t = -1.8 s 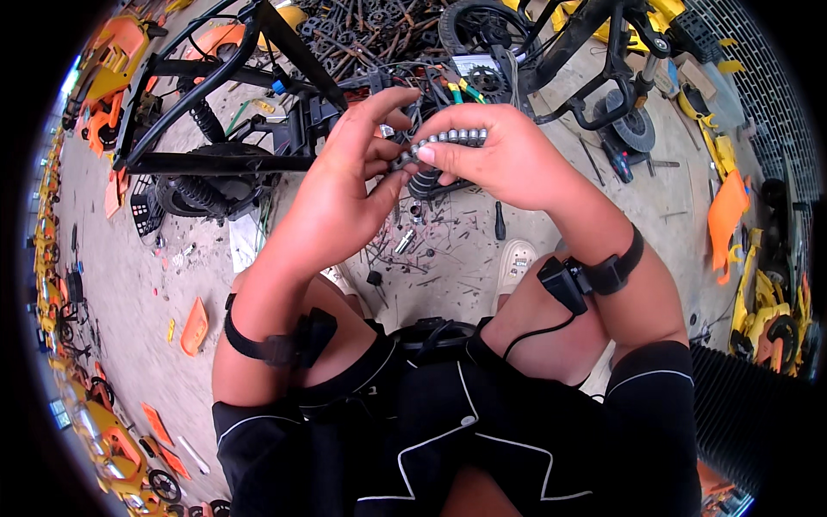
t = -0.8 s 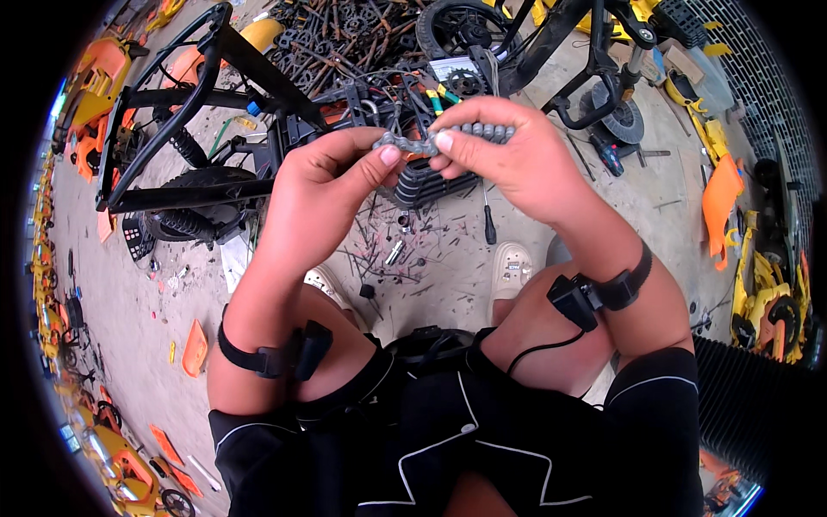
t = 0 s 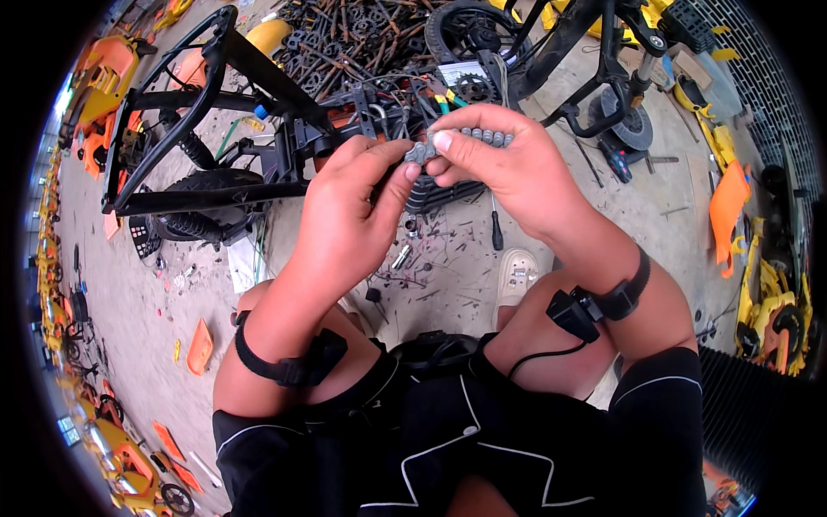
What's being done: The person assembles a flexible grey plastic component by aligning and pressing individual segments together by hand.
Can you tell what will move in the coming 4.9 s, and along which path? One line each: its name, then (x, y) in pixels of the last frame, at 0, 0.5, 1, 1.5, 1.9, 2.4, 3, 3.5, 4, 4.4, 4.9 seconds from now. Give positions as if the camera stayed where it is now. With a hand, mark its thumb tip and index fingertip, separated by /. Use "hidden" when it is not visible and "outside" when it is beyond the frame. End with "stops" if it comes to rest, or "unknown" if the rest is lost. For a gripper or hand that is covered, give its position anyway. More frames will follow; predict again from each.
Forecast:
grey roller chain: (421, 151) (420, 149) (419, 155) (413, 161) (414, 183) (417, 178) (411, 181) (432, 169) (426, 223) (409, 138) (387, 136)
left hand: (412, 170)/(407, 151) (408, 176)/(404, 137) (408, 180)/(408, 142) (399, 178)/(400, 147) (404, 195)/(425, 160) (408, 201)/(421, 157) (359, 160)/(354, 138) (351, 220)/(351, 199) (472, 260)/(464, 169) (401, 159)/(428, 157) (403, 143)/(402, 127)
right hand: (441, 137)/(429, 132) (446, 131)/(426, 132) (437, 139)/(422, 143) (427, 155)/(413, 156) (426, 183)/(417, 176) (432, 174)/(424, 157) (443, 200)/(437, 183) (531, 128)/(518, 116) (455, 232)/(433, 191) (472, 118)/(443, 103) (437, 106)/(420, 92)

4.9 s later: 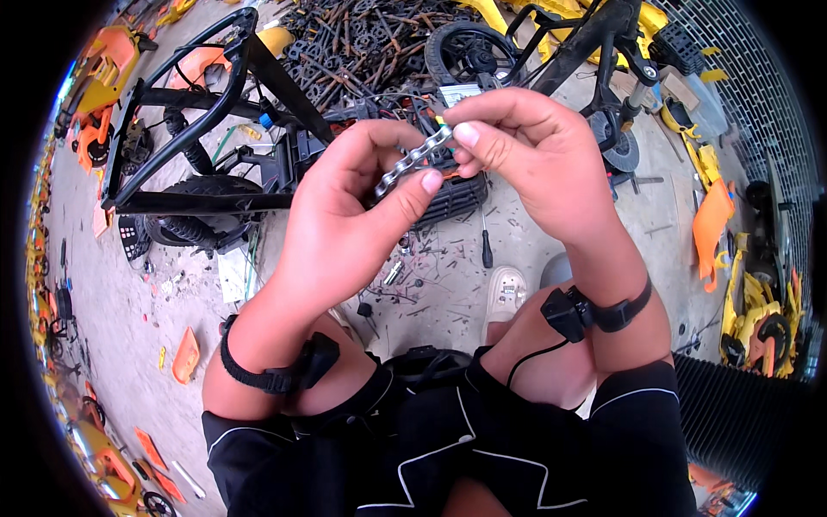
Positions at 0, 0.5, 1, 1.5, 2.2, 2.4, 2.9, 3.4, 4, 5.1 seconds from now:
grey roller chain: (415, 158) (402, 162) (387, 167) (382, 166) (398, 149) (402, 144) (406, 188) (399, 169) (392, 166) (397, 159)
left hand: (430, 165)/(428, 150) (404, 172)/(401, 162) (371, 159)/(381, 151) (369, 158)/(381, 143) (383, 175)/(384, 133) (380, 170)/(381, 151) (376, 198)/(403, 170) (378, 192)/(390, 158) (371, 184)/(382, 153) (397, 187)/(384, 166)
right hand: (463, 134)/(446, 119) (438, 157)/(421, 135) (395, 173)/(388, 162) (386, 187)/(385, 183) (406, 164)/(398, 159) (412, 165)/(406, 157) (423, 201)/(421, 192) (416, 170)/(409, 159) (401, 180)/(398, 165) (409, 151)/(396, 139)

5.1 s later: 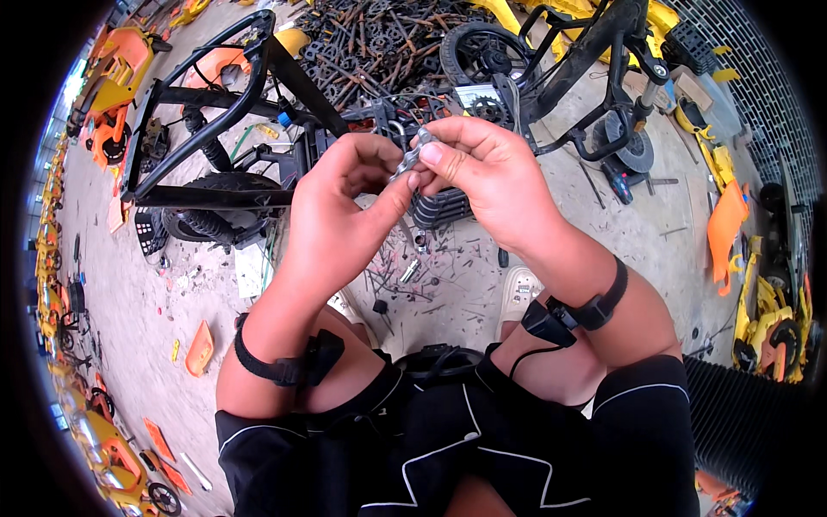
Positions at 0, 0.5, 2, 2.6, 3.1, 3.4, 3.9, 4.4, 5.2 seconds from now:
grey roller chain: (412, 155) (413, 148) (412, 156) (431, 142) (435, 146) (435, 147) (440, 158) (424, 156) (399, 147)
left hand: (413, 182)/(400, 163) (406, 175)/(402, 162) (398, 178)/(392, 151) (414, 184)/(414, 152) (418, 185)/(421, 157) (419, 185)/(420, 160) (425, 200)/(419, 179) (401, 172)/(399, 163) (375, 154)/(386, 145)
right hand: (424, 148)/(411, 137) (420, 156)/(410, 143) (428, 142)/(415, 141) (456, 120)/(431, 118) (450, 123)/(427, 128) (451, 121)/(436, 127) (458, 120)/(443, 118) (440, 126)/(430, 119) (416, 149)/(399, 141)

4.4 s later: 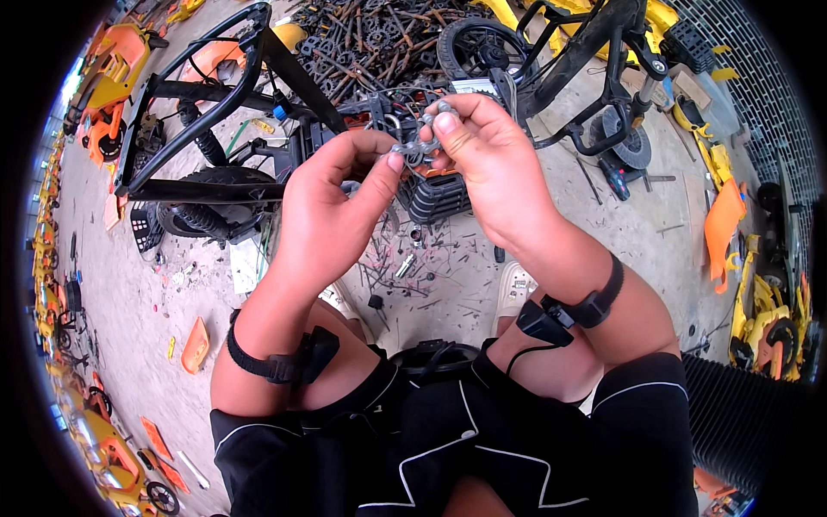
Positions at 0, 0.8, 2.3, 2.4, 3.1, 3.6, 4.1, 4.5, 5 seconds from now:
grey roller chain: (421, 146) (396, 137) (416, 136) (416, 136) (409, 137) (410, 135) (401, 143) (432, 115) (401, 132)
left hand: (397, 162)/(395, 154) (371, 144)/(382, 136) (390, 152)/(392, 147) (393, 154)/(394, 149) (393, 154)/(400, 151) (392, 153)/(394, 148) (382, 153)/(384, 162) (408, 154)/(411, 149) (374, 138)/(379, 128)
right hand: (437, 116)/(427, 110) (412, 139)/(396, 131) (414, 145)/(407, 122) (416, 141)/(408, 119) (417, 140)/(409, 122) (410, 146)/(403, 126) (403, 153)/(396, 130) (445, 111)/(440, 86) (410, 144)/(404, 116)

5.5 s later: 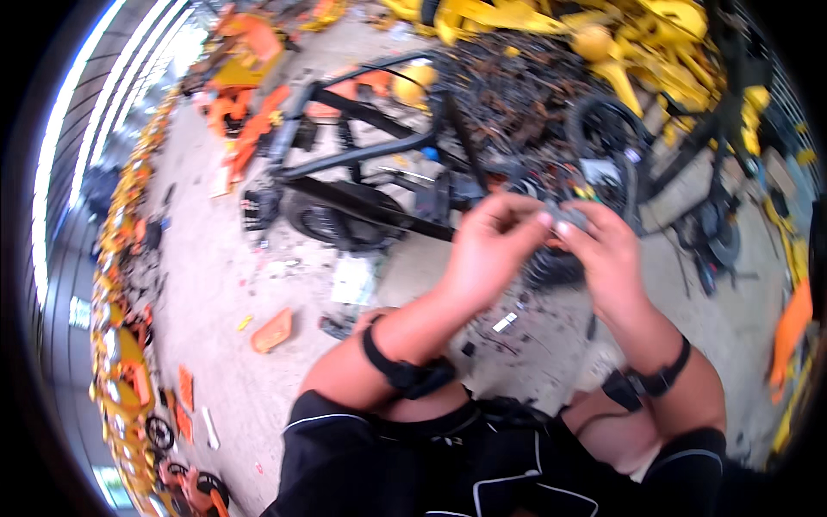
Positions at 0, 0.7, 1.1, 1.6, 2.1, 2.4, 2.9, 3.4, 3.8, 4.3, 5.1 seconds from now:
grey roller chain: (561, 216) (564, 216) (568, 206) (567, 205) (561, 200) (568, 199) (572, 193) (626, 263) (629, 268) (622, 297) (595, 296)
left hand: (545, 218)/(544, 210) (555, 224)/(550, 220) (565, 233)/(552, 209) (574, 237)/(550, 199) (559, 221)/(541, 192) (557, 217)/(549, 206) (559, 215)/(580, 225) (612, 281)/(615, 288) (614, 286)/(617, 295) (598, 304)/(593, 316) (580, 310)/(577, 300)
right hand: (563, 223)/(562, 205) (565, 225)/(565, 209) (577, 211)/(569, 198) (579, 216)/(567, 204) (579, 219)/(565, 209) (582, 225)/(568, 217) (617, 245)/(603, 236) (656, 245)/(638, 237) (660, 248)/(641, 238) (654, 262)/(636, 253) (649, 248)/(634, 232)

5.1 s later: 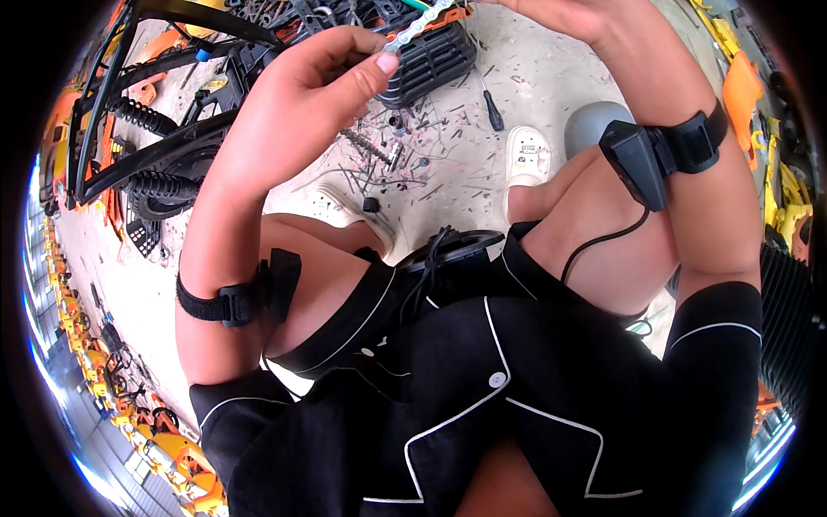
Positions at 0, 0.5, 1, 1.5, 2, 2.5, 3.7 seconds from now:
grey roller chain: (413, 31) (374, 41) (352, 48) (340, 39) (366, 33) hidden hidden
left hand: (398, 60)/(399, 57) (394, 56)/(387, 54) (369, 22)/(355, 26) (321, 43)/(325, 34) (371, 18)/(348, 19) outside outside

